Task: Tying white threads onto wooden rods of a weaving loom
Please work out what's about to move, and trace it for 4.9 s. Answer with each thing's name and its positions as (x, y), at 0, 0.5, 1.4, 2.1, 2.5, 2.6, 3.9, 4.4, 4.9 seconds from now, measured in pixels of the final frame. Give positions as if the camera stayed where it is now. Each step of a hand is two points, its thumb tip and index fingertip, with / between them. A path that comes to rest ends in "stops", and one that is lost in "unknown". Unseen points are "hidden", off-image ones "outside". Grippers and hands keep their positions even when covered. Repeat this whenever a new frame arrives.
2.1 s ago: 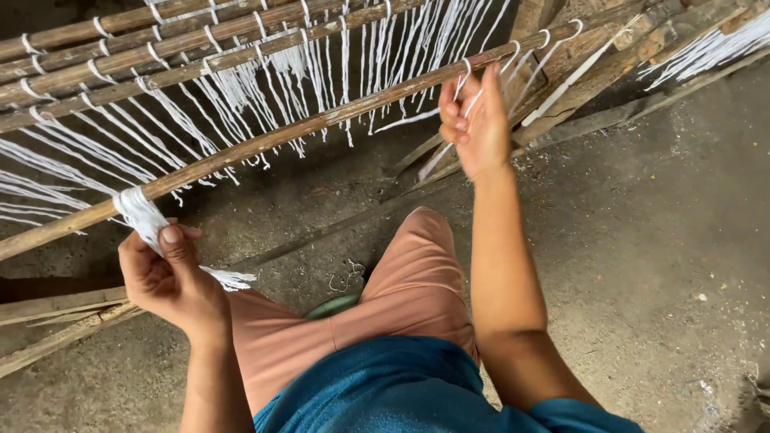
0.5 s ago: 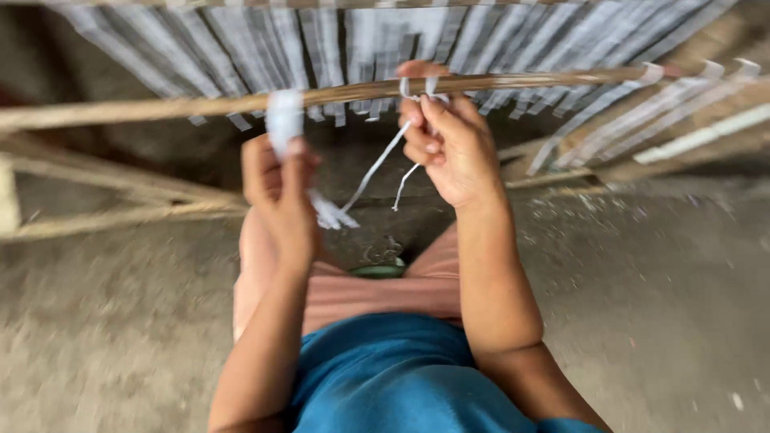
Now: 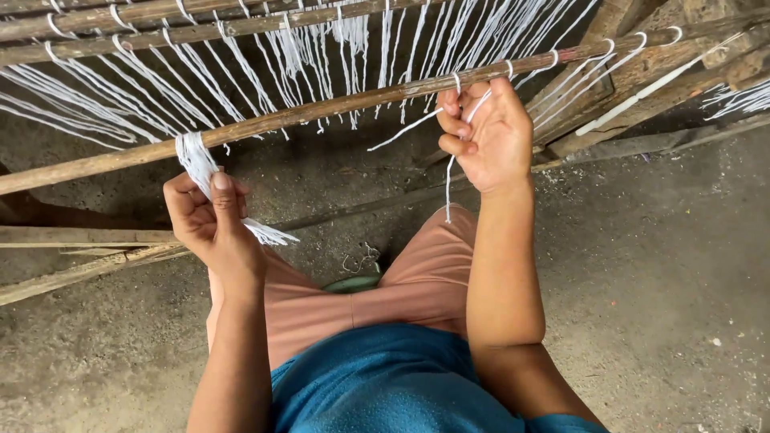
bundle of white threads: (202, 171) (179, 169) (161, 187) (188, 179) (162, 178) (160, 184) (97, 211) (102, 213) (42, 221)
left hand: (216, 175)/(211, 179) (213, 174)/(218, 168) (213, 189)/(222, 185) (219, 181)/(226, 183) (199, 178)/(204, 161) (202, 179)/(208, 166) (164, 197)/(176, 190) (183, 200)/(189, 193) (134, 200)/(151, 206)
right hand: (498, 75)/(454, 97) (334, 217)/(338, 219) (256, 145)/(261, 140) (398, 106)/(356, 135) (325, 227)/(336, 228) (300, 233)/(305, 241) (203, 161)/(203, 154) (234, 146)/(225, 138) (235, 153)/(241, 155)

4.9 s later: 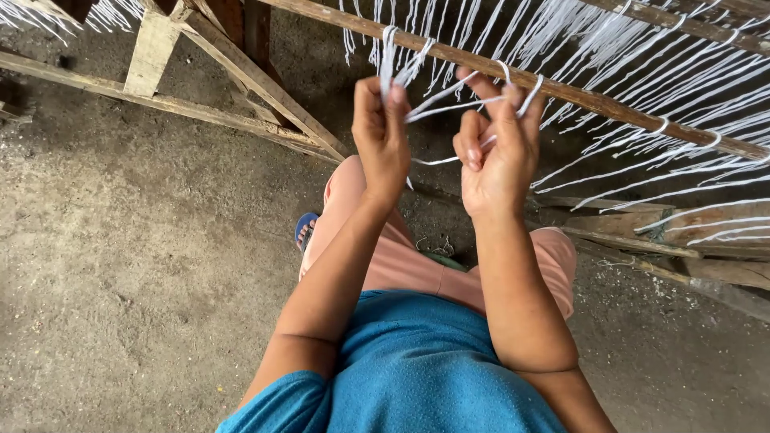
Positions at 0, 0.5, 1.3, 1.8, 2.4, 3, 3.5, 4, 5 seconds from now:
bundle of white threads: (392, 70) (401, 79) (399, 79) (395, 66) (413, 91) stops
left hand: (397, 91)/(399, 103) (399, 103)/(414, 99) (398, 104)/(411, 109) (396, 101)/(412, 78) (464, 133)/(475, 111) (486, 147)/(495, 145) (481, 158)/(491, 150) (481, 158)/(489, 156) (480, 172)/(471, 169)
right hand: (504, 99)/(506, 104) (530, 104)/(490, 119) (537, 129)/(497, 131) (421, 208)/(424, 204) (478, 153)/(502, 131) (477, 158)/(469, 158) (476, 164)/(471, 173) (476, 168)/(468, 170) (473, 165)/(462, 197)

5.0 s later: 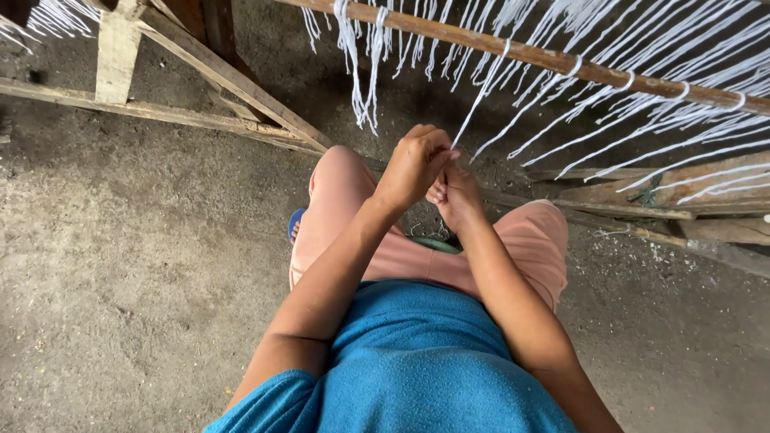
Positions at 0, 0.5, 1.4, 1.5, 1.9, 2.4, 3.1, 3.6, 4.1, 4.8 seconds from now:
bundle of white threads: (361, 72) (361, 72) (256, 22) (255, 18) (261, 19) (266, 23) (241, 22) (252, 26) (267, 28) (257, 28)
left hand: (455, 156)/(446, 154) (361, 79)/(340, 73) (307, 32)/(312, 41) (304, 41)/(315, 51) (286, 50)/(309, 51) (288, 51)/(311, 50) (260, 54)/(277, 58) (261, 50)/(273, 56) (278, 54)/(283, 57) (264, 70)/(261, 62)
right hand: (451, 149)/(442, 183) (405, 140)/(408, 155) (421, 61)/(413, 60) (415, 62)/(412, 56) (385, 32)/(355, 50) (446, 38)/(402, 43) (349, 149)/(347, 167) (304, 42)/(294, 50) (319, 77)/(304, 76) (264, 47)/(254, 52)

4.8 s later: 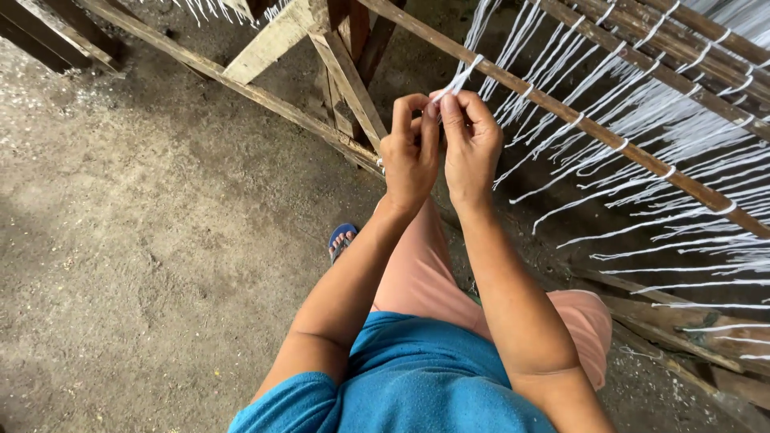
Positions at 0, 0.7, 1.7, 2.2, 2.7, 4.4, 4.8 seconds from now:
smooth brown wooden rod: (577, 120) (577, 120) (577, 120) (601, 152) (637, 76) outside outside
rough grey wooden rod: hidden hidden hidden hidden outside (635, 48) (579, 101)
bundle of white threads: (455, 84) (431, 53) (436, 74) (436, 74) hidden hidden hidden
thick bundle of white threads: hidden hidden hidden hidden hidden (638, 254) (598, 185)
left hand: (430, 113)/(431, 106) (416, 66)/(417, 68) (390, 48)/(392, 10) unknown
right hand: (446, 97)/(432, 97) (485, 102)/(466, 109) (591, 263)/(576, 251) outside outside unknown

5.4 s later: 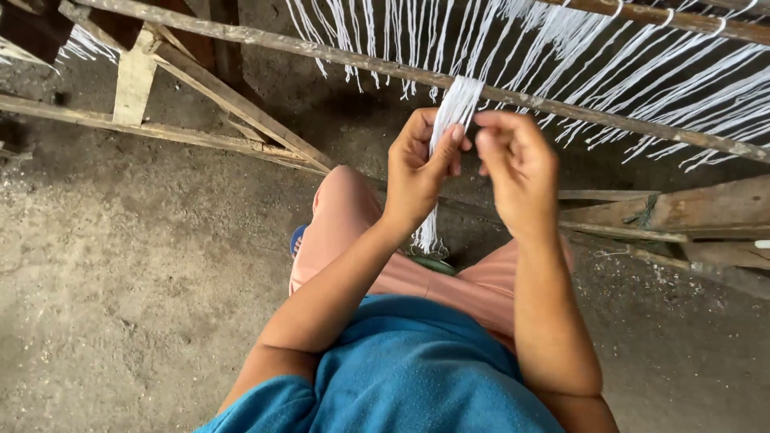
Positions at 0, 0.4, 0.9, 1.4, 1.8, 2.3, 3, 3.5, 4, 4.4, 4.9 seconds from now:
thick bundle of white threads: (448, 130) (444, 123) (445, 121) (411, 117) (403, 117) (420, 115) (437, 110) (434, 116) (425, 114) (422, 117) (422, 122)
left hand: (459, 126)/(461, 127) (448, 129)/(452, 120) (453, 136)/(454, 141) (417, 131)/(419, 131) (409, 132)/(409, 140) (426, 129)/(415, 125) (442, 123)/(447, 130) (434, 124)/(443, 120) (435, 121)/(439, 119) (432, 124)/(435, 116) (431, 125)/(433, 127)
right hand: (485, 137)/(481, 121) (517, 125)/(512, 118) (482, 108)/(480, 103) (703, 164)/(692, 178) outside outside (493, 107)/(488, 102) (477, 107)/(477, 102) (657, 145)/(634, 156) (766, 174)/(754, 193) outside

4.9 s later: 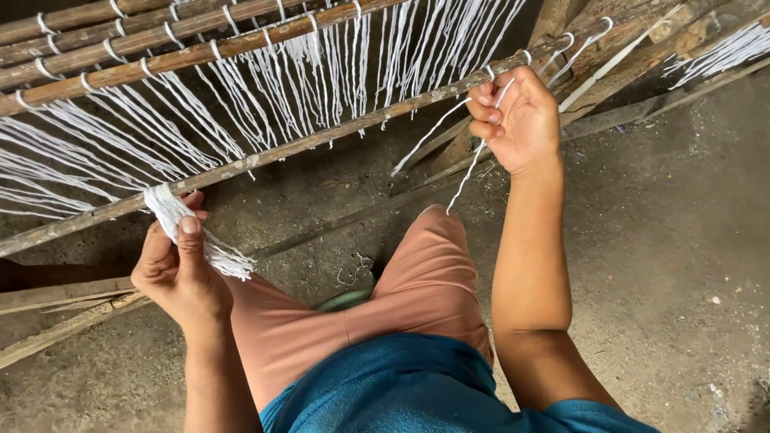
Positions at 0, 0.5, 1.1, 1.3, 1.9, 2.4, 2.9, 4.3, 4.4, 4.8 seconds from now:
thick bundle of white threads: (180, 223) (187, 222) (187, 203) (190, 202) (190, 200) (180, 203) stops
left hand: (191, 220)/(199, 217) (192, 217)/(205, 220) (193, 208)/(205, 200) (193, 210)/(209, 198) (196, 219)/(204, 203) (188, 201)/(198, 191) (191, 203)/(200, 201) (187, 220)/(189, 215) (179, 222)/(186, 218) (185, 215)/(191, 215)
right hand: (503, 78)/(500, 91) (445, 133)/(427, 152) (221, 178)/(215, 169) (258, 159)/(252, 158) (222, 173)/(218, 176) (282, 145)/(261, 169) (443, 87)/(405, 113) (220, 171)/(220, 167) (246, 161)/(240, 150) (347, 124)/(316, 151)

